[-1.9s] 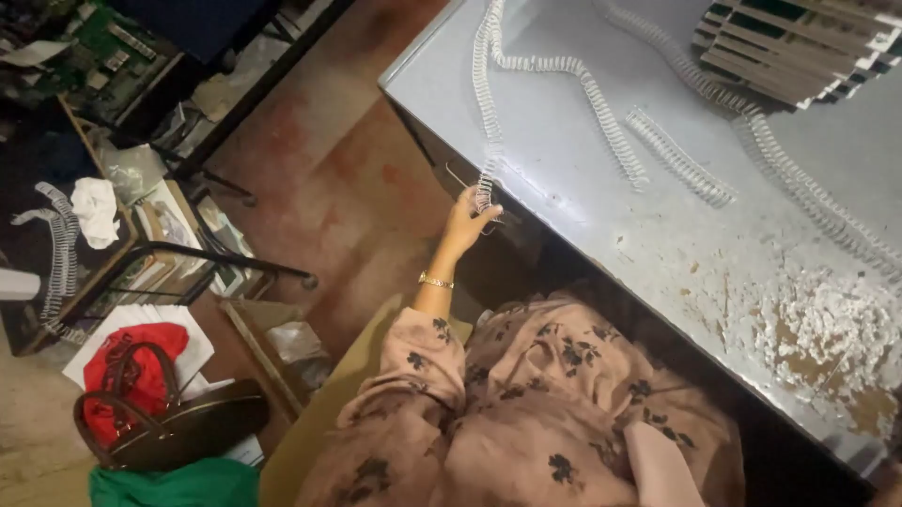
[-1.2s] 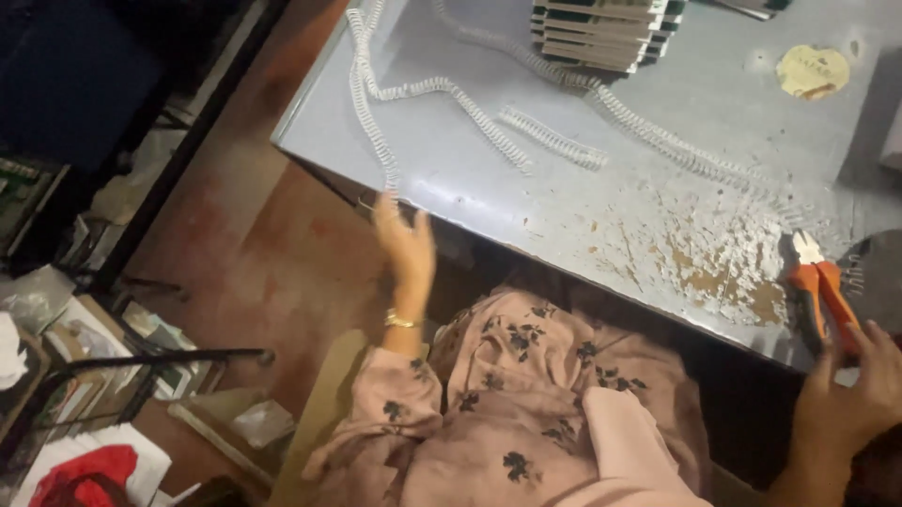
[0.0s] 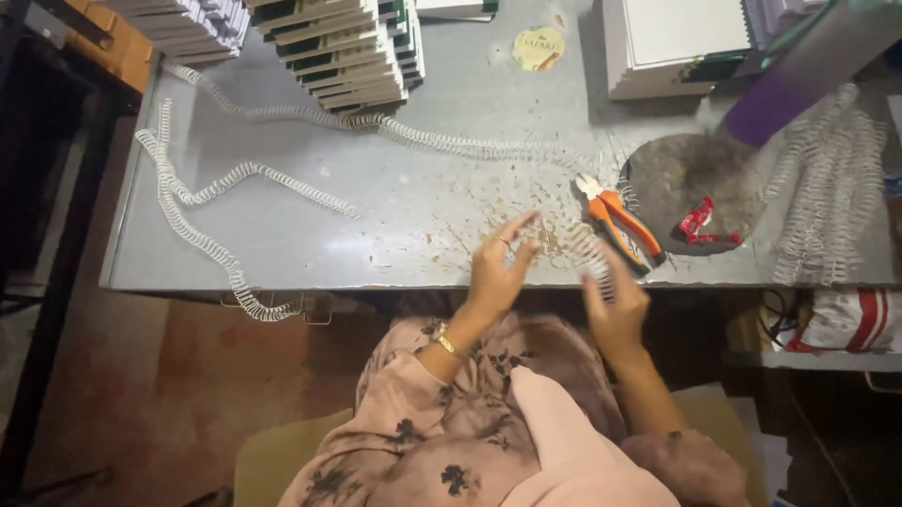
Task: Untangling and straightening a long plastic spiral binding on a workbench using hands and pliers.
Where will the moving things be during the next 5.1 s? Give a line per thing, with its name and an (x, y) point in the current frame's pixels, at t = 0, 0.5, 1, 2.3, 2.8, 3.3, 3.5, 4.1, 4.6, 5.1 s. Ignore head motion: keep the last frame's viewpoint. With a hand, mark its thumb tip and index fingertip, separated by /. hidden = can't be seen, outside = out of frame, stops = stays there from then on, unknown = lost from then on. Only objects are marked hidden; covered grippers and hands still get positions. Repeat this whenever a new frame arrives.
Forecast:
short white spiral coil: (592, 256) (727, 150) (724, 170) hidden hidden hidden hidden hidden hidden hidden
long white spiral coil: (395, 130) (395, 130) (395, 130) (373, 166) (359, 208) (362, 204) (369, 201) (382, 209) (386, 212) (387, 215)
orange-handled pliers: (610, 214) (610, 214) (610, 214) (659, 184) (624, 182) stops
left hand: (545, 245)/(538, 216) (492, 229)/(473, 201) (491, 229)/(477, 204) (471, 239)/(471, 229) (459, 268)/(464, 251) (467, 294)/(462, 249) (461, 284)/(457, 250) (442, 306)/(449, 325) (496, 312)/(498, 308) (505, 314)/(498, 327)
right hand: (581, 272)/(600, 246) (736, 191)/(753, 156) (711, 208)/(723, 192) (655, 211)/(668, 213) (612, 226)/(626, 198) (530, 319)/(524, 292) (524, 323)/(520, 309) (538, 343)/(530, 332) (537, 328)/(530, 311) (525, 322)/(524, 302)

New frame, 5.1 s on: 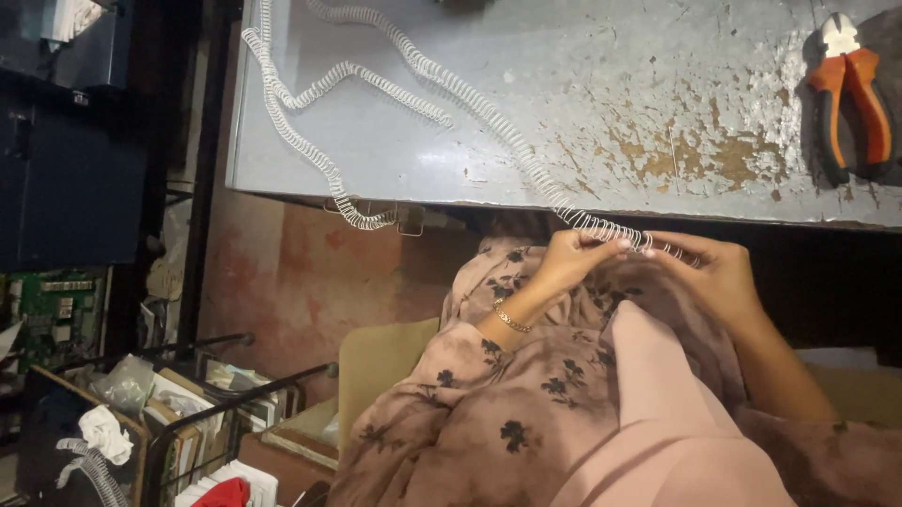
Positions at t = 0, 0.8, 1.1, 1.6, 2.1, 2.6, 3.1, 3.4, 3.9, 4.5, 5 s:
long white spiral coil: (493, 120) (479, 122) (478, 124) (468, 126) (467, 126) (469, 130) (455, 122) stops
orange-handled pliers: (846, 79) (846, 79) (846, 79) (846, 79) (846, 79) (846, 79) (842, 73) (841, 116) (667, 286) (651, 288) (650, 286)
left hand: (625, 244)/(613, 258) (628, 260)/(623, 253) (631, 252)/(624, 247) (621, 229)/(625, 244) (619, 232)/(610, 254) (613, 234)/(613, 233) (621, 243)/(606, 237) (615, 223)/(621, 222) (613, 213)/(585, 210) (620, 216)/(606, 221) (625, 218)/(612, 218)
right hand: (649, 256)/(651, 233) (644, 258)/(648, 250) (643, 257)/(648, 247) (690, 257)/(681, 215) (692, 246)/(682, 217) (714, 219)/(707, 207) (808, 115)/(855, 100) (836, 160)/(819, 172) (664, 309)/(651, 308) (646, 308)/(641, 320) (646, 309)/(643, 331)

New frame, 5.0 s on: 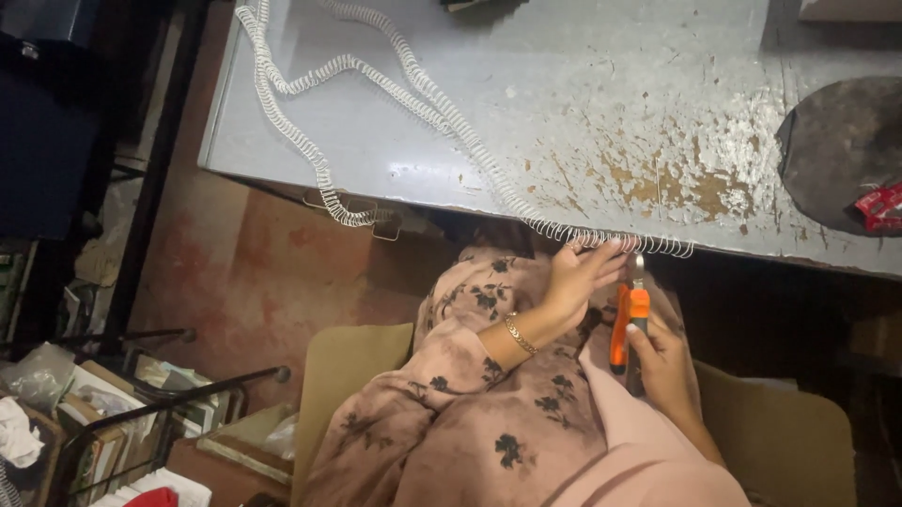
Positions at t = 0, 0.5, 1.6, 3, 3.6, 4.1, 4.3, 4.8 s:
long white spiral coil: (462, 130) (461, 131) (445, 111) (433, 95) (444, 102) (474, 120) (472, 117) (474, 126)
orange-handled pliers: (634, 304) (632, 303) (639, 291) (627, 282) (637, 297) stops
small white coil offcut: hidden hidden hidden (649, 222) (671, 175) (653, 176) (661, 175) (648, 153)
left hand: (616, 238)/(601, 238) (614, 235)/(596, 235) (605, 243)/(597, 239) (657, 231)/(684, 207) (679, 191)/(679, 154) (667, 196)/(661, 165) (670, 188)/(664, 174) (646, 132)/(647, 126)
right hand: (627, 326)/(622, 347) (626, 321)/(626, 350) (605, 286)/(630, 290) (607, 279)/(620, 281) (615, 303)/(623, 305) stops

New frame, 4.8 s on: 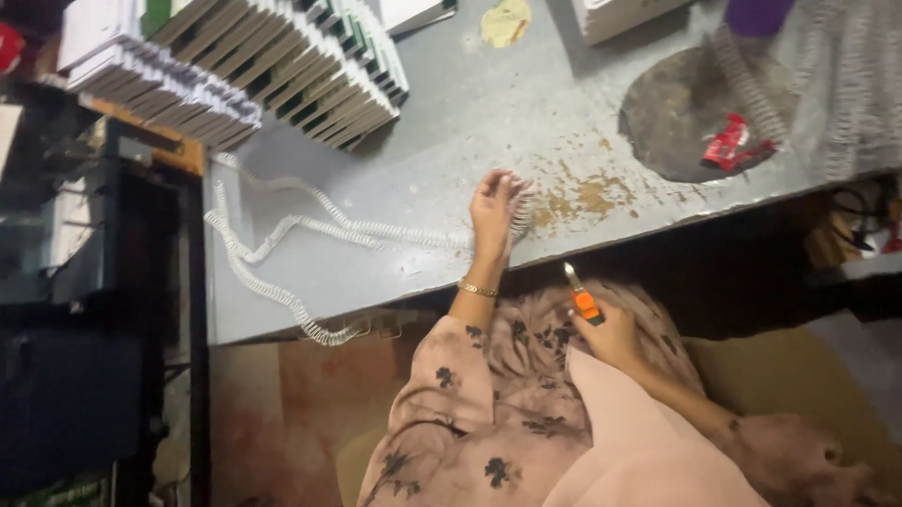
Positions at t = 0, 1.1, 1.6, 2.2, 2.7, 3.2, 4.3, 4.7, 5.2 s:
orange-handled pliers: (585, 304) (623, 242) (566, 279) (551, 281) stops
small white coil offcut: (519, 190) (546, 207) (537, 196) (539, 196) (534, 200) (537, 193) (532, 181) (534, 186) (540, 179)
left hand: (507, 176)/(507, 171) (556, 214)/(561, 201) (549, 208)/(538, 190) (550, 207)/(555, 186) (542, 202)/(553, 193) (550, 207)/(547, 182) (548, 198)/(544, 165) (542, 203)/(546, 162) (538, 179)/(553, 159)
right hand: (575, 317)/(580, 309) (576, 250)/(590, 243) (539, 284)/(537, 273) (533, 295)/(529, 283) stops

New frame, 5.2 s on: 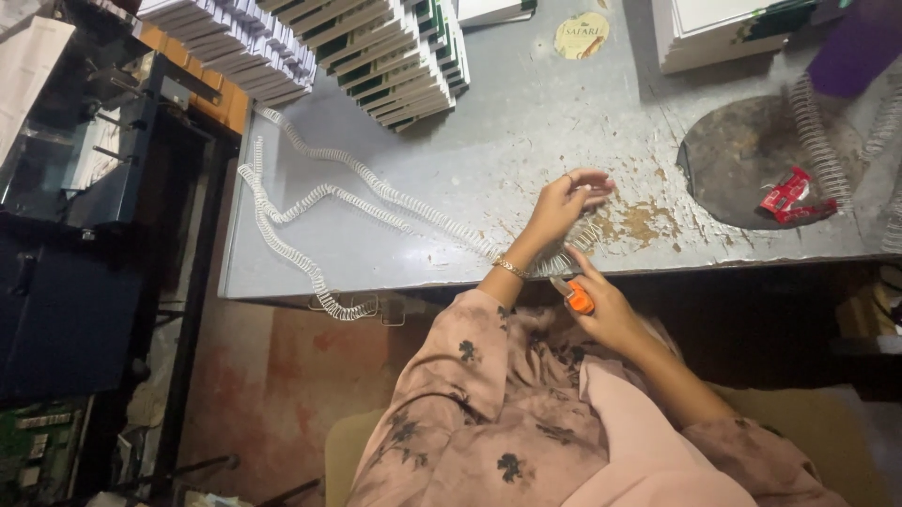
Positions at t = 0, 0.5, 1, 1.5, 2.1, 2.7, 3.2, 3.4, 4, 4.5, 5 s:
orange-handled pliers: (578, 299) (579, 299) (585, 309) (586, 307) (615, 281) (639, 189) (646, 197) stops
small white coil offcut: (595, 194) (558, 225) (596, 161) (733, 198) (733, 198) (733, 198) (731, 207) (736, 216) (749, 208) (812, 202) (811, 257)
red and white wrapper: (788, 197) (788, 197) (788, 197) (788, 197) (788, 197) (788, 197) (788, 197) (771, 191) (764, 198) (790, 193) (790, 246)
left hand: (592, 194)/(611, 177) (555, 248)/(560, 219) (625, 170)/(618, 149) (720, 161)/(715, 136) outside (389, 506)/outside (393, 369)/(432, 418) (393, 355)/(427, 401) (433, 344)/(448, 376) (488, 323)/(506, 352) (686, 236)/(708, 225)
right hand: (564, 307)/(566, 293) (564, 310)/(565, 296) (562, 310)/(557, 300) (560, 317)/(565, 293) (608, 285)/(604, 281) (656, 193)/(670, 184) (727, 200)/(753, 192) (734, 211)/(757, 195) (753, 208)/(760, 217) (792, 198)/(818, 192) (809, 247)/(814, 240)

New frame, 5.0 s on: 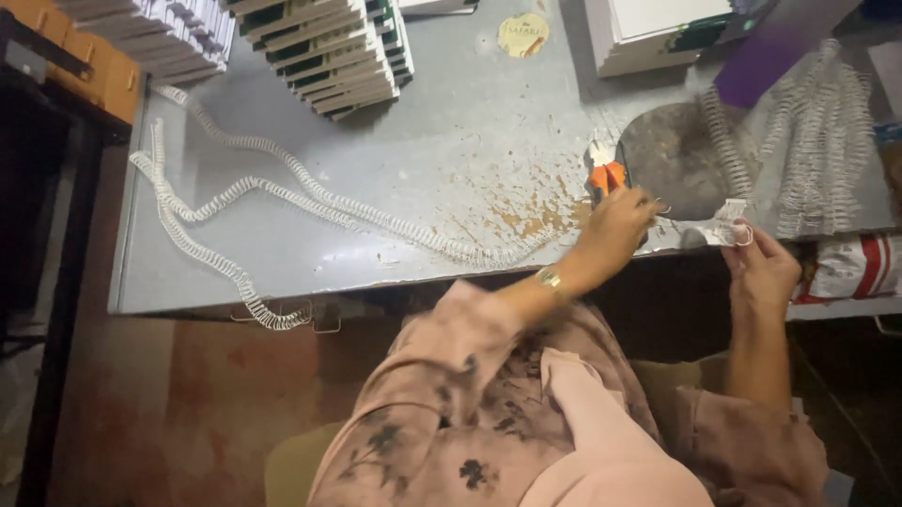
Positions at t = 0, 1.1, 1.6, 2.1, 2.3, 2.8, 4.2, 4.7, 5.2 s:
small white coil offcut: (738, 234) (725, 223) (669, 227) (640, 247) (539, 296) (395, 379) (338, 393) hidden hidden
red and white wrapper: (722, 225) (712, 210) (674, 213) (638, 227) (532, 276) (382, 377) (310, 396) (293, 404) (283, 416)
left hand: (642, 217)/(661, 207) (660, 226)/(663, 226) (653, 207)/(660, 213) (624, 240)/(618, 234) (532, 293)/(526, 283) (396, 377)/(376, 359) (296, 388)/(304, 369) (275, 390)/(287, 382) (268, 404)/(275, 399)
right hand: (739, 225)/(740, 219) (729, 217)/(732, 205) (681, 224)/(689, 206) (652, 243)/(656, 221) (539, 293)/(539, 277) (372, 394)/(372, 395) unknown

